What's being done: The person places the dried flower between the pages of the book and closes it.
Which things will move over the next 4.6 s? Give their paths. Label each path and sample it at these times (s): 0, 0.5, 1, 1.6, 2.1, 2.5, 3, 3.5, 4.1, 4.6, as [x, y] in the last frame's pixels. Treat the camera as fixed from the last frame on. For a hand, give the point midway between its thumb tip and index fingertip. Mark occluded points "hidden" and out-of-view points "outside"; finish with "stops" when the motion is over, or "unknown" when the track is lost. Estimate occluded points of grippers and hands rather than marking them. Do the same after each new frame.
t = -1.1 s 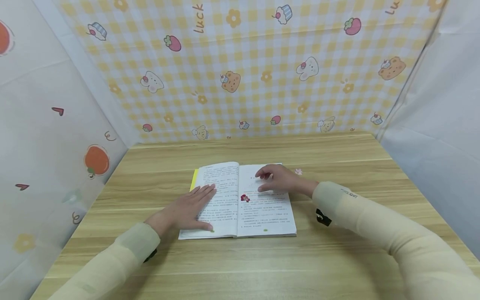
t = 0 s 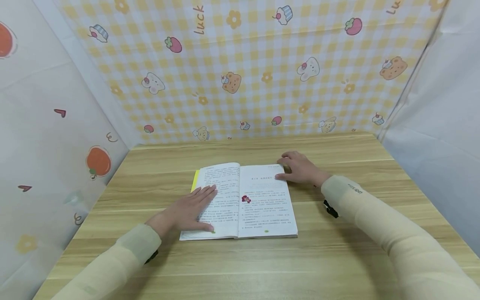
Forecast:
right hand: [275, 170] [275, 170] [274, 169] [274, 164] [278, 167] [279, 167] [279, 167] [278, 169] [273, 160] [262, 166]

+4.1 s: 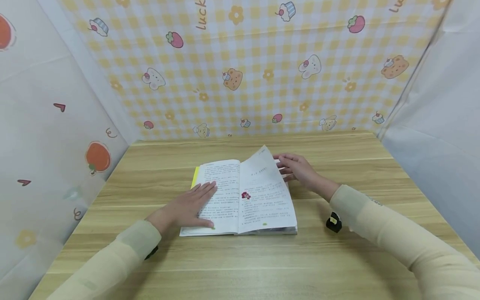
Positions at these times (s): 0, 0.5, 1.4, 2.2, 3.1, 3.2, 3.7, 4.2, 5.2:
left hand: [212, 207] [212, 207] [207, 203] [189, 170] [217, 203] stops
right hand: [274, 158] [263, 164] [236, 194] [227, 206] unknown

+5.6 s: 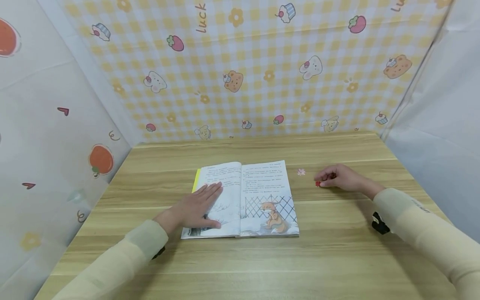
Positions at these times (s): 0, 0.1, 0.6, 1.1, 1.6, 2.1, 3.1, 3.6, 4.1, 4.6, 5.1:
bright red dried flower: [318, 183] [318, 183] [318, 184] [318, 183] [300, 180] [275, 186] [244, 201] stops
right hand: [316, 183] [316, 183] [317, 185] [317, 184] [297, 181] [273, 187] [242, 203] [241, 204] [242, 203] [255, 188] [269, 170]

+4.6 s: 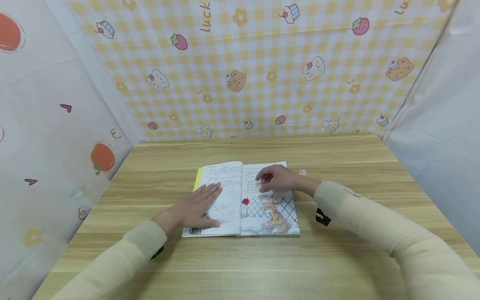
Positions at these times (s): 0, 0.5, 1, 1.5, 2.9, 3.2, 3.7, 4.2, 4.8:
right hand: [256, 187] [270, 170] [273, 167] [273, 169] [280, 161] [282, 164] [273, 172] [254, 185] [237, 201]

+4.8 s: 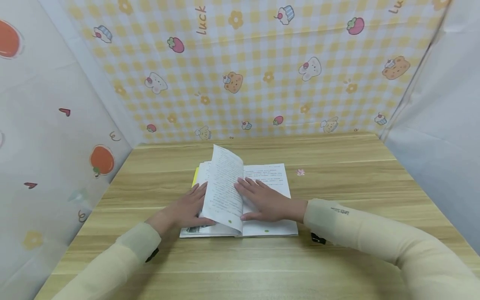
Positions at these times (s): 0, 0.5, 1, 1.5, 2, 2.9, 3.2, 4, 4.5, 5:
left hand: [212, 206] [191, 186] [207, 183] [220, 203] stops
right hand: [234, 202] [230, 204] [226, 206] [224, 207] unknown

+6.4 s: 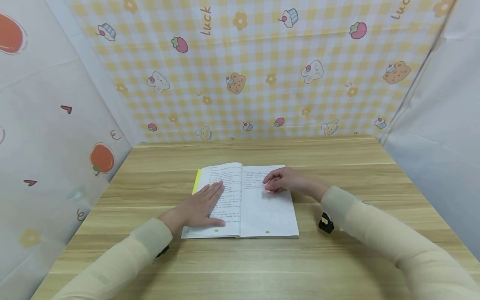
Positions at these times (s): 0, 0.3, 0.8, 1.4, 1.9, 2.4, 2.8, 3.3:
pale pink dried flower: [266, 189] [255, 194] [249, 199] stops
right hand: [263, 187] [251, 193] [243, 198] [243, 199] [250, 191] [268, 180] [277, 184] [281, 184]

